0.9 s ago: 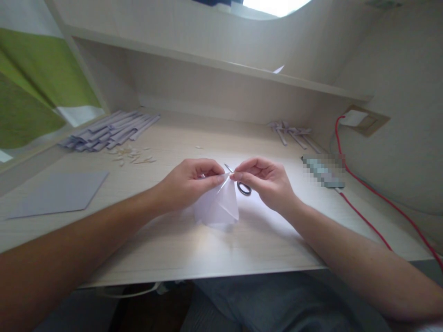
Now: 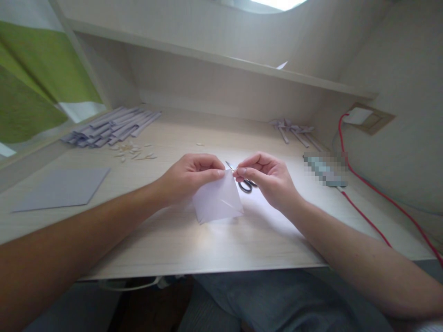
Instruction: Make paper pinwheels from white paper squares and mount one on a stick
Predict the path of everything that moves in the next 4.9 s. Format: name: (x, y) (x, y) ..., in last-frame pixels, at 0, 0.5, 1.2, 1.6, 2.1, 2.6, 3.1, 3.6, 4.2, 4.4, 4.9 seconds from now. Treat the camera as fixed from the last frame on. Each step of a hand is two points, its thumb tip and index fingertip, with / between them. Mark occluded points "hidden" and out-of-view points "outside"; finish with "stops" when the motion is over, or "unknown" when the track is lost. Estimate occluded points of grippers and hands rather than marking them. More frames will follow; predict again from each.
white paper pinwheel square: (218, 198) (217, 202) (217, 202) (214, 206) (211, 211) (208, 213) (211, 212) (213, 202) stops
small wooden pin: (233, 171) (230, 175) (231, 176) (229, 180) (229, 183) (228, 184) (229, 183) (236, 175) (231, 174) stops
left hand: (226, 175)/(226, 181) (228, 175)/(227, 183) (228, 176)/(227, 183) (227, 179)/(225, 188) (229, 182)/(223, 192) (228, 183)/(223, 192) (225, 187)/(225, 193) (226, 179)/(223, 186) (228, 175)/(226, 181) stops
right hand: (236, 171)/(242, 169) (233, 175)/(239, 173) (233, 176)/(237, 174) (233, 180)/(234, 179) (233, 183)/(233, 183) (232, 185)/(232, 183) (233, 185)/(232, 183) (239, 178)/(242, 176) (234, 177)/(239, 176) stops

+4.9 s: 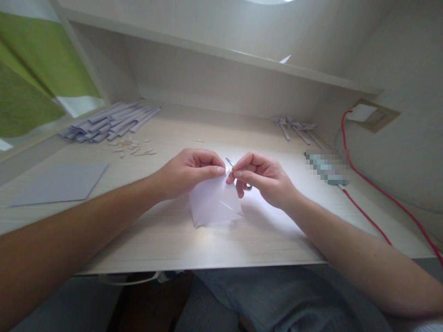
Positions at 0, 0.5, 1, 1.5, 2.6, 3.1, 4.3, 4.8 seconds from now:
small wooden pin: (230, 172) (229, 172) (228, 173) (226, 176) (226, 178) stops
left hand: (228, 172)/(225, 179) (226, 174)/(224, 181) (225, 174)/(225, 181) (223, 175)/(227, 181) (219, 175)/(221, 178) (219, 178)/(223, 181) (224, 180)/(224, 183) (224, 181)/(219, 179)
right hand: (233, 175)/(239, 173) (232, 175)/(237, 174) (230, 176)/(234, 175) (230, 177)/(231, 176) (229, 177)/(230, 178) (227, 181)/(230, 178) (226, 182)/(232, 179) (225, 186)/(224, 179)

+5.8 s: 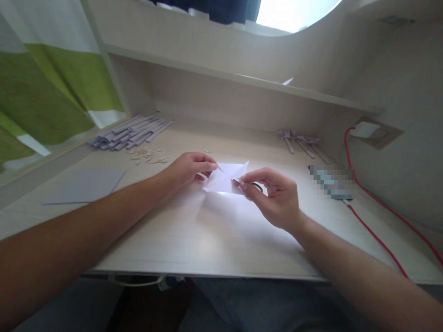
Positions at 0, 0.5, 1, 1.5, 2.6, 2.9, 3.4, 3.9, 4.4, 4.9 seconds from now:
white paper pinwheel square: (226, 179) (219, 188) (215, 190) (217, 186) (229, 183) (230, 184) (229, 186) stops
small wooden pin: (237, 183) (230, 194) (227, 197) (230, 187) stops
left hand: (220, 168)/(218, 169) (222, 172)/(221, 161) (223, 175)/(223, 176) (221, 170)/(223, 170) (225, 183)/(228, 181) (225, 185)/(229, 183) (224, 187)/(229, 185) stops
right hand: (241, 187)/(242, 182) (237, 197)/(233, 195) (233, 199)/(230, 198) (234, 186)/(236, 182) (235, 189)/(233, 188) (237, 189)/(233, 189) stops

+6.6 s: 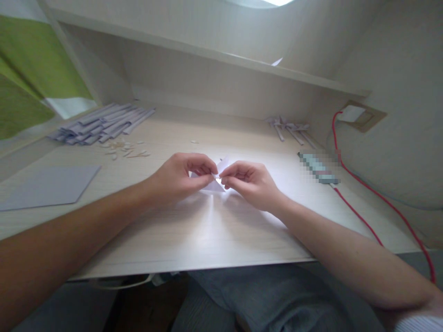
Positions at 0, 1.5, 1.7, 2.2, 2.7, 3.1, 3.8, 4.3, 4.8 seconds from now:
white paper pinwheel square: (216, 180) (215, 180) (210, 179) (210, 189) (209, 173) (212, 173) (212, 174) (215, 174) (217, 175)
left hand: (214, 177)/(218, 177) (212, 181)/(218, 181) (215, 178)/(218, 180) (214, 174)/(212, 175) (202, 158)/(199, 152) (203, 163)/(208, 162) (201, 163)/(210, 166) (207, 171)/(217, 172) (213, 176)/(216, 175)
right hand: (223, 180)/(220, 179) (219, 185)/(224, 175) (222, 186)/(220, 168) (221, 186)/(216, 176) (223, 178)/(220, 175) (223, 177)/(222, 174) (223, 178)/(222, 177) stops

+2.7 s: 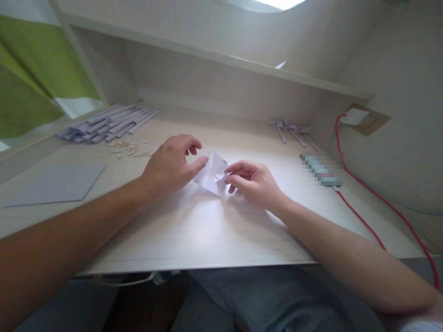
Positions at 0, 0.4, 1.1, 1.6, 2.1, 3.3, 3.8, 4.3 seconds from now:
left hand: (206, 158)/(203, 152) (207, 164)/(211, 162) (204, 163)/(214, 167) (211, 171)/(220, 172) (217, 176)/(220, 175) stops

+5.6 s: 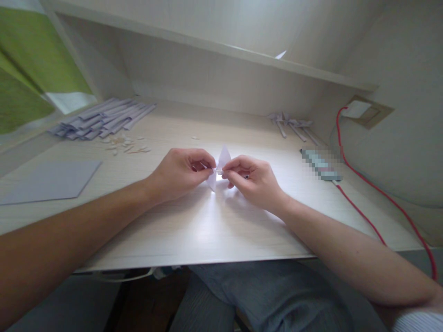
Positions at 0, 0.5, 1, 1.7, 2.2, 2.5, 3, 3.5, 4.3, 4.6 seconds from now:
left hand: (213, 171)/(217, 171) (215, 173)/(218, 171) (215, 173)/(218, 171) (212, 174)/(219, 172) (209, 174)/(216, 170) (212, 172)/(215, 168) (214, 172)/(222, 169) (211, 170)/(219, 161) (213, 172)/(223, 170) (210, 164)/(216, 157)
right hand: (226, 173)/(223, 174) (226, 174)/(222, 173) (227, 175)/(222, 174) (225, 175)/(223, 174) (223, 175)/(224, 174) (220, 176)/(229, 173) (220, 176)/(228, 172) (221, 176)/(226, 167) (224, 175)/(219, 162) (224, 172)/(219, 166)

